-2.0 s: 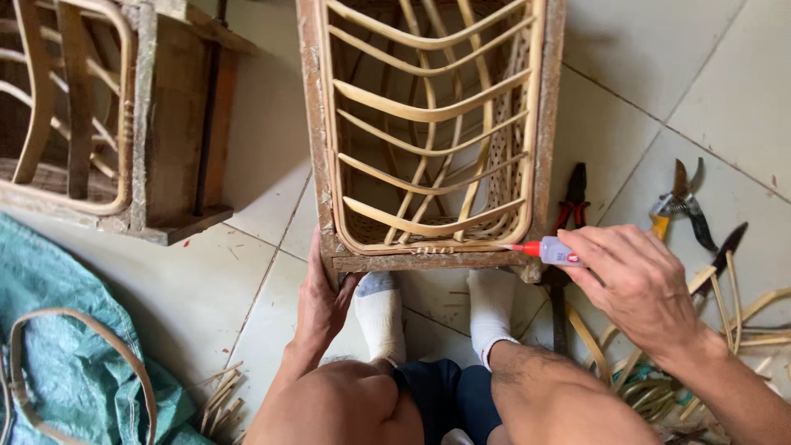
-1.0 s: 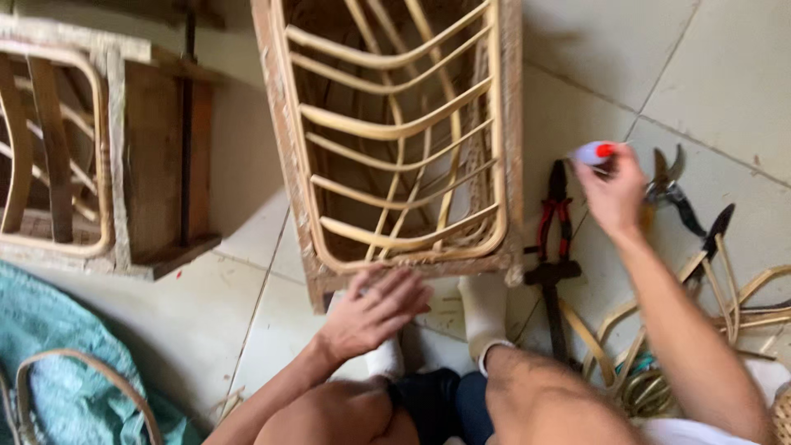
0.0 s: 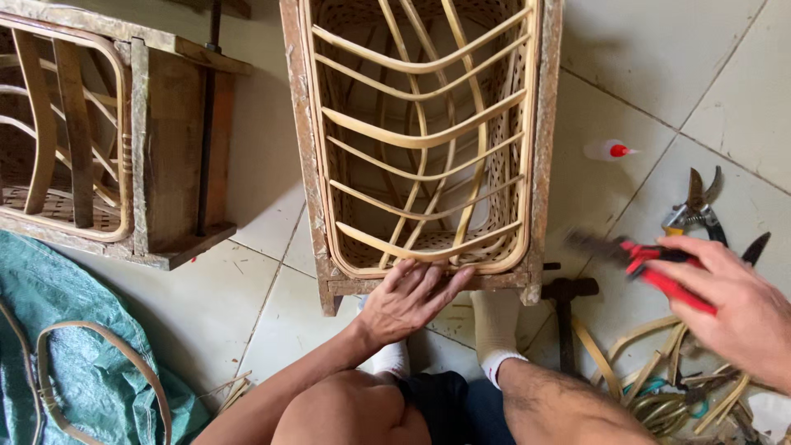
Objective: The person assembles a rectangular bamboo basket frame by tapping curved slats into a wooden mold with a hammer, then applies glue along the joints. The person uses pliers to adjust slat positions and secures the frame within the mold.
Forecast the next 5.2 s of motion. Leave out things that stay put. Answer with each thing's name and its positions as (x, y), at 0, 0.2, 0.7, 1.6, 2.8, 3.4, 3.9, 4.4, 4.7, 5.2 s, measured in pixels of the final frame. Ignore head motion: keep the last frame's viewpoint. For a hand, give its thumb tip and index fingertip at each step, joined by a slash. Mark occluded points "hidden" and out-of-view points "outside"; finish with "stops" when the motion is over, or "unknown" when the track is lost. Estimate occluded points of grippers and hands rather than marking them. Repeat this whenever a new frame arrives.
small glue bottle with red nozzle: (607, 151) (607, 151) (607, 151) (607, 151) (523, 301) (502, 291) (483, 291) (462, 294) (429, 302) (395, 305)
red and black handled pliers: (640, 262) (571, 261) (524, 240) (645, 256) (598, 229) stops
left hand: (436, 294)/(468, 269) (439, 293)/(468, 267) (439, 293)/(471, 263) (354, 294)/(350, 275) (339, 276)/(319, 248) (342, 276)/(319, 247) (342, 275)/(318, 244) (344, 277)/(316, 245) (343, 283)/(311, 241) (345, 287)/(307, 242)
right hand: (660, 293)/(648, 262) (645, 289)/(602, 244) (596, 240)/(599, 233) (632, 282)/(647, 281) (538, 322)/(537, 280) (526, 314)/(521, 270) (509, 311)/(502, 269) (488, 312)/(485, 273) (457, 318)/(448, 278) (425, 321)/(417, 279)

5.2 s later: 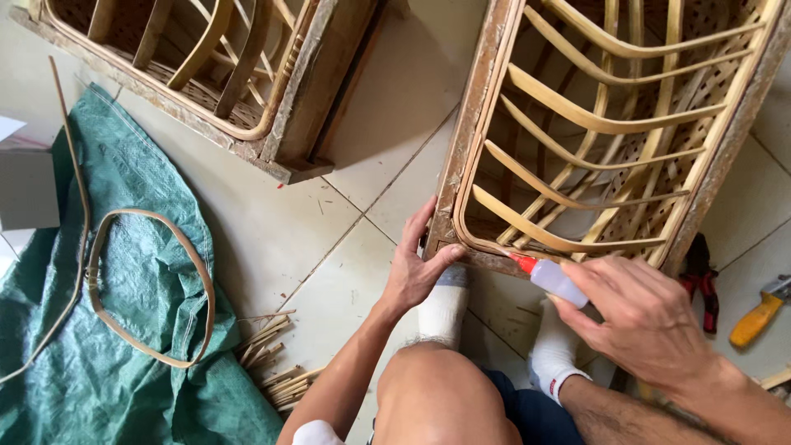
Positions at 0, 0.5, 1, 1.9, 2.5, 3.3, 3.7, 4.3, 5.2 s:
small glue bottle with red nozzle: (551, 278) (532, 273) (513, 180) (503, 106) (541, 19) outside outside outside outside
left hand: (461, 249)/(433, 194) (454, 243)/(433, 196) (454, 241)/(431, 197) (453, 236)/(431, 195) (454, 236)/(432, 194) (451, 230)/(431, 187) stops
right hand: (561, 304)/(570, 261) (540, 298)/(547, 259) (558, 175)/(527, 153) (542, 83)/(512, 73) outside outside outside outside outside

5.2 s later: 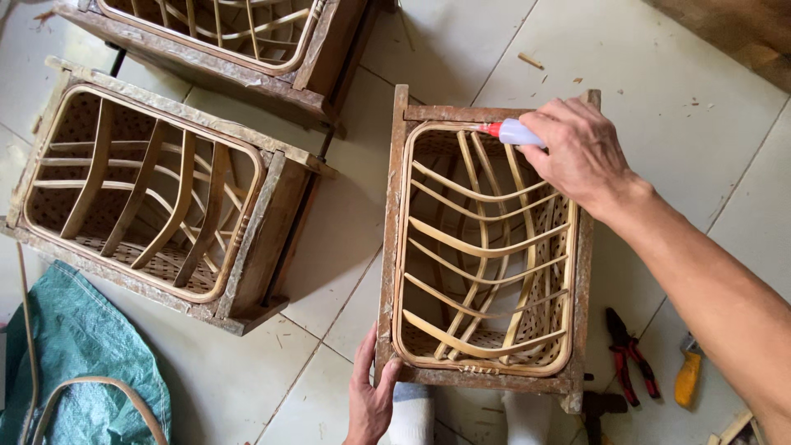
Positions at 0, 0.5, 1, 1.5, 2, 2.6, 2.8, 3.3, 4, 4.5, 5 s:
small glue bottle with red nozzle: (514, 132) (555, 134) (594, 136) (608, 214) (593, 225) (595, 225) (599, 267) (595, 283) (592, 338) (586, 354) (607, 412)
right hand: (524, 143)/(525, 123) (564, 149)/(565, 125) (603, 153)/(605, 126) (614, 222)/(604, 219) (600, 226)/(594, 234) (601, 230)/(598, 240) (606, 267)/(598, 269) (601, 290)/(595, 294) (600, 343)/(591, 343) (592, 363)/(584, 365) (601, 434)/(610, 405)

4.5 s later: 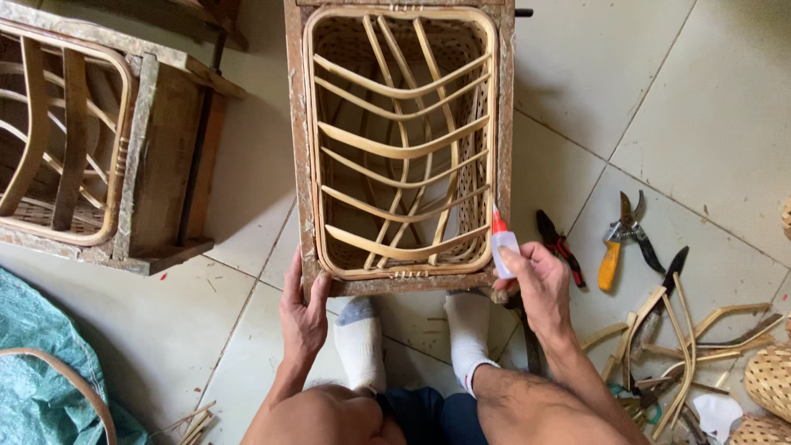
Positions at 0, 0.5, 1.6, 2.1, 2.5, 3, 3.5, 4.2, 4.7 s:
small glue bottle with red nozzle: (504, 248) (526, 299) (506, 280) (489, 280) (476, 284) (446, 286) (410, 289) (354, 216) (298, 224)
left hand: (323, 277)/(302, 246) (327, 276)/(307, 247) (344, 276)/(310, 239) (343, 280)/(306, 237) (345, 283)/(305, 238) (325, 274)/(297, 242) (312, 274)/(293, 244) (311, 276)/(297, 248) (321, 279)/(293, 248)
right hand: (509, 255)/(504, 260) (520, 319)/(530, 293) (518, 298)/(514, 264) (501, 300)/(498, 266) (490, 304)/(484, 269) (461, 307)/(453, 271) (424, 309)/(413, 271) (379, 212)/(356, 193) (314, 205)/(289, 197)

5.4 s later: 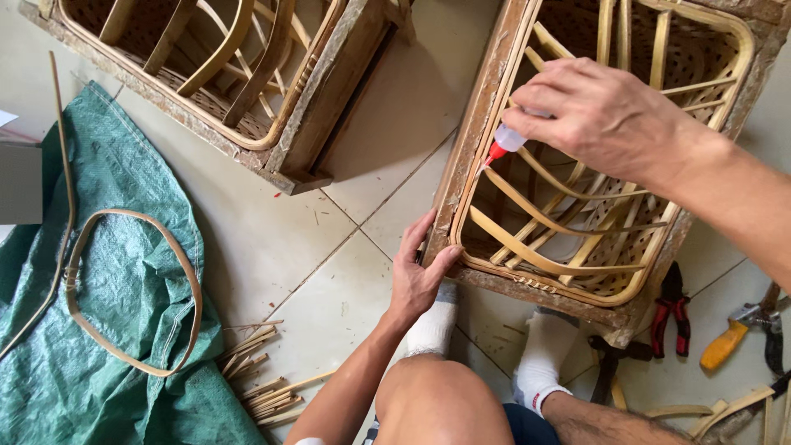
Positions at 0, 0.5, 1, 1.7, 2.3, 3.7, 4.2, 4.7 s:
small glue bottle with red nozzle: (509, 137) (557, 53) (555, 27) outside outside (772, 19) (735, 160) (734, 165)
left hand: (455, 250)/(434, 211) (453, 247)/(435, 208) (455, 245)/(437, 206) (454, 241)/(436, 203) (453, 242)/(436, 203) (446, 241)/(431, 210) (440, 240)/(427, 211) (446, 241)/(433, 211)
right hand: (542, 116)/(512, 107) (597, 19)/(571, 18) outside outside (670, 15)/outside (770, 44)/outside (745, 166)/(723, 174) (745, 168)/(719, 178)

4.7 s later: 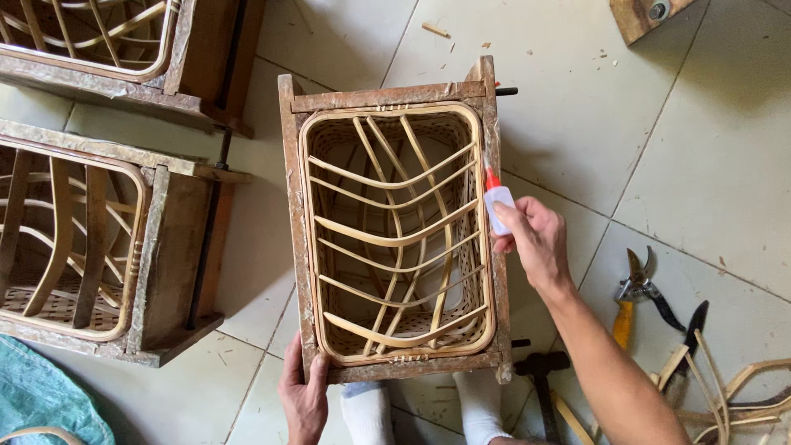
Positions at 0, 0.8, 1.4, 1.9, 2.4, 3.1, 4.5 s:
small glue bottle with red nozzle: (499, 206) (495, 271) (502, 323) (501, 342) (533, 385) (522, 367) (478, 373)
left hand: (322, 355)/(305, 329) (320, 353)/(306, 327) (322, 356)/(308, 329) (320, 357)/(307, 330) (338, 361)/(318, 331) (349, 365)/(318, 332) (350, 368)/(313, 330)
right hand: (502, 209)/(500, 217) (497, 277)/(497, 281) (505, 327)/(503, 332) (505, 346)/(502, 350) (527, 405)/(532, 381) (537, 382)/(531, 352) (491, 396)/(484, 360)

